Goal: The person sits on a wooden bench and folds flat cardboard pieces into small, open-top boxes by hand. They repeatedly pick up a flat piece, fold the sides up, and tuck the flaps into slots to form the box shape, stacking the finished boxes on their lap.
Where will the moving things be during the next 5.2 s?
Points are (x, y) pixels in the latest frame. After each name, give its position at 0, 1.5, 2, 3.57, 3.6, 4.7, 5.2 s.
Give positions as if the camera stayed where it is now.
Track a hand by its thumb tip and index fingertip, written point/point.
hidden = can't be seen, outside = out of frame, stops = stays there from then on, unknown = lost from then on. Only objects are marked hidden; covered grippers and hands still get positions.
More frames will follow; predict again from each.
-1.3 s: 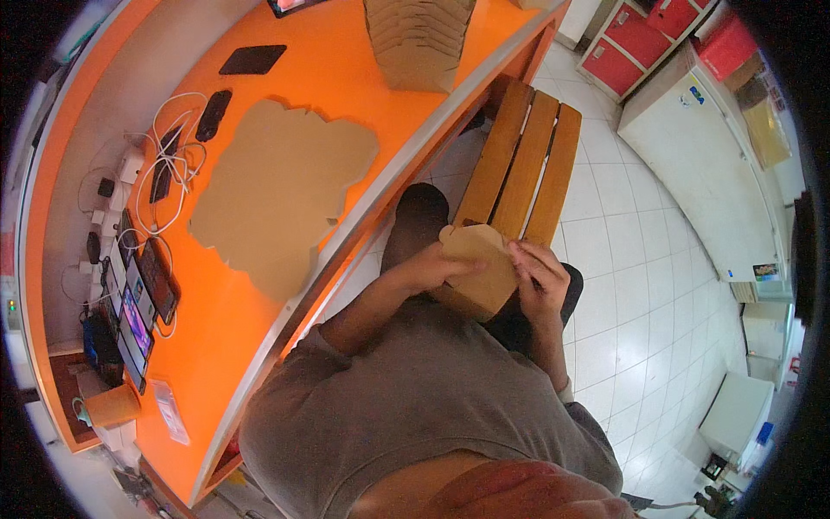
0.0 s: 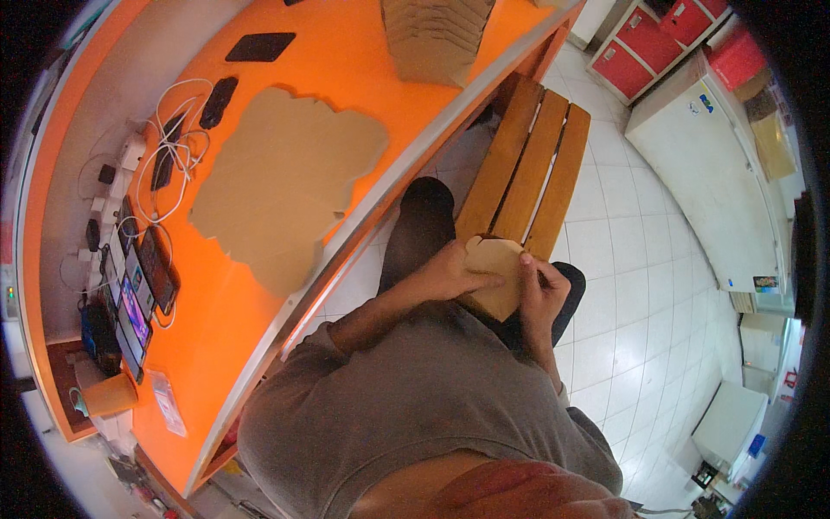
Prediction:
folded brown cardboard box: (493, 275) (490, 261) (499, 249) (496, 253) (497, 252) (499, 264) (493, 231)
left hand: (499, 283)/(497, 254) (493, 250)/(499, 236) (502, 235)/(471, 192) (497, 244)/(500, 240) (500, 246)/(502, 243) (495, 261)/(498, 244) (486, 228)/(492, 213)
right hand: (524, 260)/(520, 259) (510, 248)/(523, 229) (540, 231)/(535, 227) (533, 231)/(520, 230) (533, 230)/(521, 230) (527, 250)/(525, 249) (515, 258)/(529, 256)

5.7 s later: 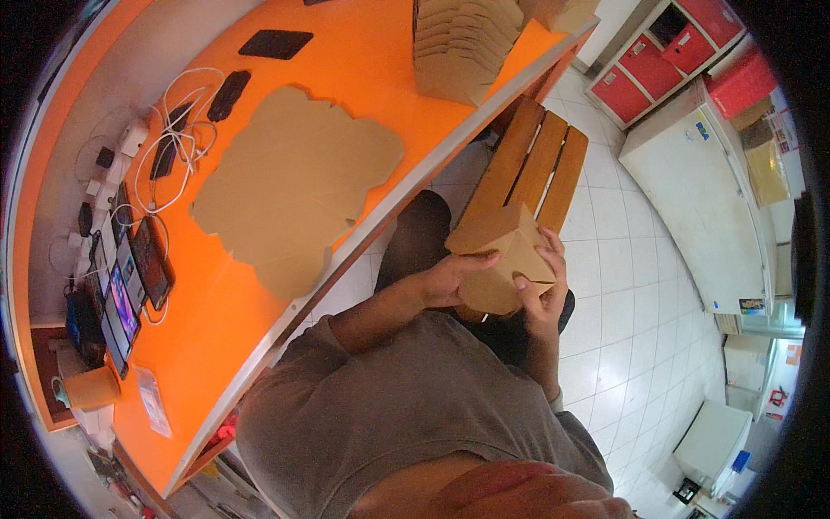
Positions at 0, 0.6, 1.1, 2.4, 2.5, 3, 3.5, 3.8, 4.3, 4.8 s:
folded brown cardboard box: (501, 263) (499, 285) (596, 250) (573, 299) (570, 288) (555, 298) (544, 260) (542, 235) hidden hidden
stack of nested cardboard boxes: (462, 49) (462, 49) (467, 28) (524, 277) (523, 272) (522, 287) (523, 260) (520, 238) (540, 13) (520, 1)
left hand: (494, 258)/(512, 253) (495, 306)/(513, 278) (502, 69)/(398, 34) (480, 303)/(513, 231) (481, 285)/(512, 223) (484, 294)/(518, 242) (493, 309)/(499, 215) (493, 298)/(477, 191) (490, 295)/(493, 241) (481, 306)/(491, 268)
right hand: (517, 286)/(533, 246) (520, 315)/(530, 253) (586, 294)/(636, 256) (651, 307)/(661, 288) (614, 311)/(606, 297) (520, 277)/(515, 256) (522, 319)/(551, 261) (529, 300)/(548, 232) (539, 23)/outside (386, 208)/(345, 185)

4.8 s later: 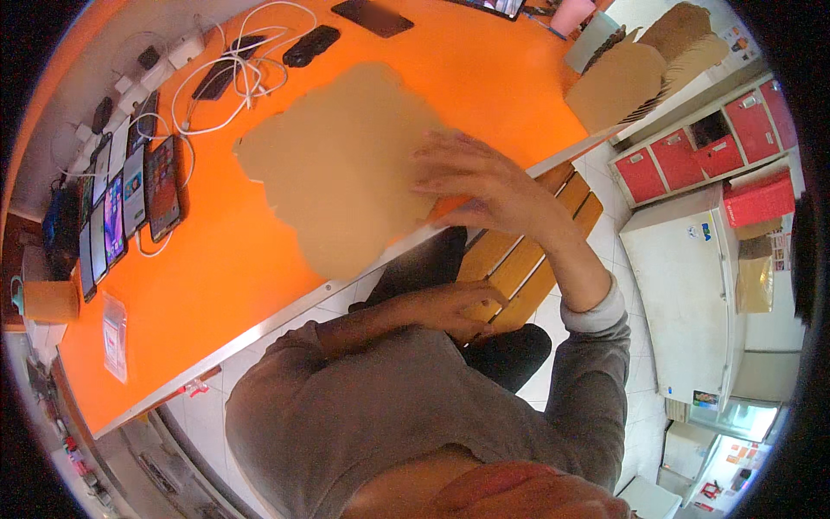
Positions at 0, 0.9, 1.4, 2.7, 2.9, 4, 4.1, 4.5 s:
die-cut cardboard box blank: (348, 162) (346, 154) (346, 157) (343, 155) (342, 155) (604, 241) (596, 272) (513, 327)
small bunch of flat cardboard blanks: hidden (346, 160) (347, 162) (346, 160) (345, 160) (602, 244) (595, 275) (515, 331)
left hand: (488, 333)/(505, 302) (480, 334)/(492, 309) (413, 240)/(411, 209) (418, 256)/(409, 226) (416, 255)/(408, 227) (502, 313)/(507, 242) (507, 318)/(516, 274) (474, 321)/(480, 300)
right hand: (445, 219)/(419, 183) (441, 166)/(432, 157) (443, 143)/(439, 135) (431, 205)/(420, 190) (429, 206)/(419, 188) (636, 315)/(633, 290) (603, 349)/(607, 330) (529, 371)/(540, 358)

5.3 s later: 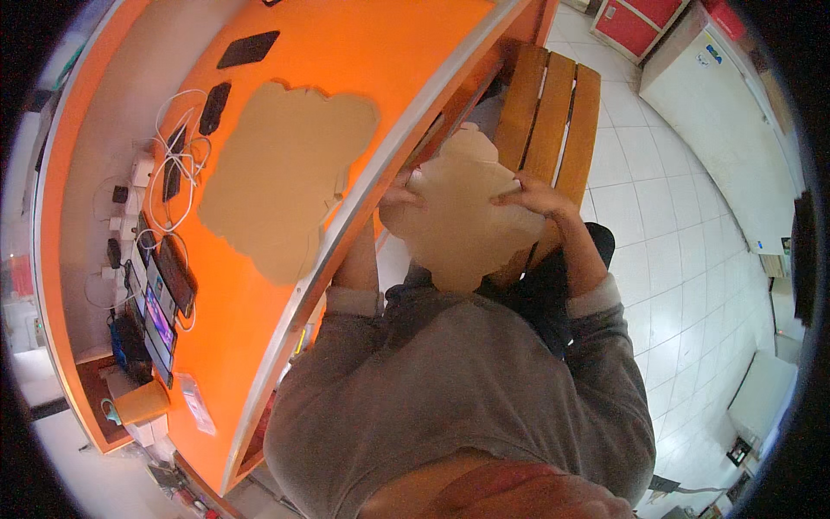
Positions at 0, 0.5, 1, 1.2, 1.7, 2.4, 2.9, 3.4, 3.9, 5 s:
die-cut cardboard box blank: (462, 210) (453, 237) (450, 255) (455, 254) (483, 215) (457, 232) (453, 262) (471, 208) (451, 230) (469, 213)
small bunch of flat cardboard blanks: (462, 213) (453, 240) (450, 257) (455, 257) (483, 217) (457, 234) (453, 264) (471, 210) (451, 233) (469, 215)
left hand: (416, 199)/(419, 169) (420, 219)/(433, 198) (424, 232)/(445, 222) (423, 230)/(437, 223) (433, 233)/(438, 222) (430, 223)/(437, 211) (428, 234)/(439, 229) (421, 225)/(430, 209) (411, 206)/(418, 186) (417, 233)/(416, 211)
right hand: (498, 203)/(495, 181) (481, 220)/(485, 206) (497, 237)/(476, 222) (497, 241)/(474, 224) (513, 190)/(512, 186) (489, 214)/(485, 185) (491, 247)/(471, 232) (505, 193)/(504, 179) (489, 209)/(491, 197) (506, 205)/(502, 200)

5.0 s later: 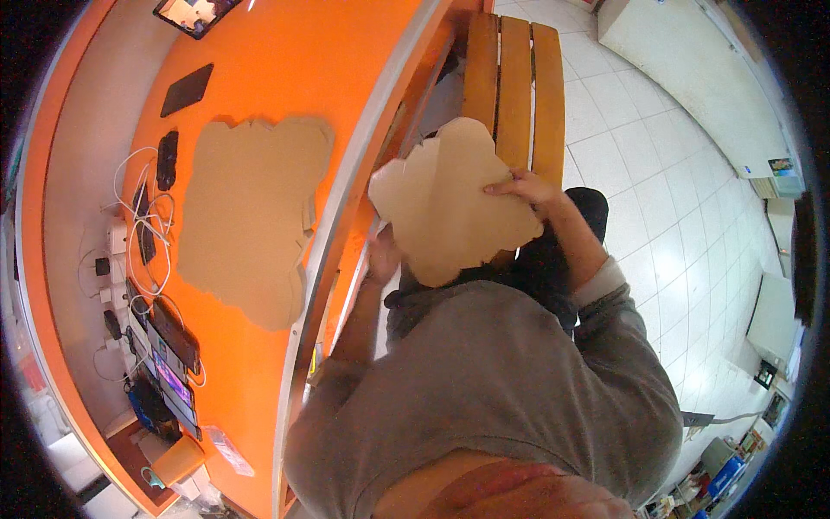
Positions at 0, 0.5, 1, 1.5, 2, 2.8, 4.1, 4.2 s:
die-cut cardboard box blank: (451, 201) (435, 229) (449, 253) (477, 175) (492, 169) (507, 199) (530, 193) (529, 194)
small bunch of flat cardboard blanks: (451, 204) (434, 230) (450, 251) (485, 180) stops
left hand: (402, 233)/(397, 210) (396, 218)/(398, 207) (406, 241)/(422, 225) (441, 177)/(432, 164) (474, 171)/(477, 161) (485, 194)/(503, 192) (542, 219)/(546, 192) (542, 217)/(546, 191)
right hand: (487, 187)/(482, 180) (462, 208)/(466, 197) (484, 226)/(461, 218) (526, 194)/(542, 175) (556, 202)/(576, 188) (509, 195)/(510, 183) (561, 191)/(587, 169) (562, 190)/(585, 169)

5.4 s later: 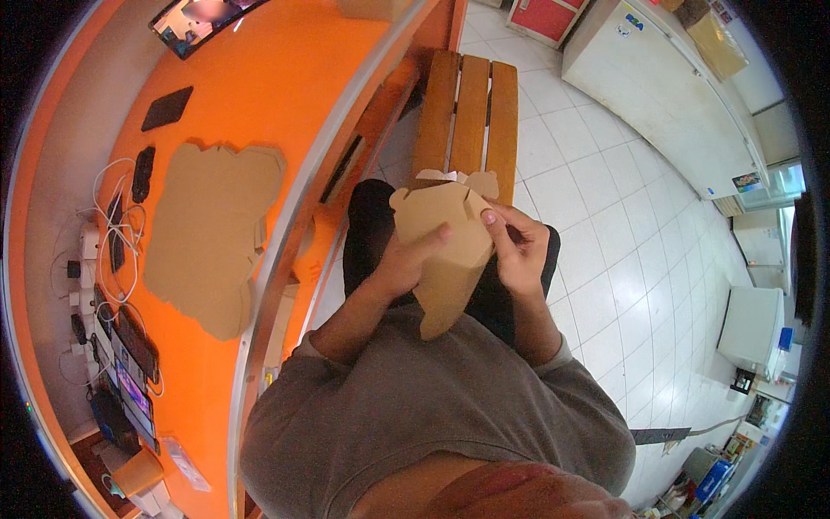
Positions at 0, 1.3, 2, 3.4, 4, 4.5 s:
die-cut cardboard box blank: (442, 249) (448, 236) (451, 239) (439, 237) (446, 243) (461, 217)
left hand: (447, 229)/(448, 207) (451, 229)/(448, 206) (448, 226)/(432, 206) (422, 213)/(455, 203) (354, 255)/(453, 217) (458, 243)/(456, 207)
right hand: (486, 215)/(479, 204) (499, 205)/(495, 206) (469, 229)/(472, 221) (461, 254)/(464, 228) (483, 215)/(488, 204) (470, 221)/(481, 199)

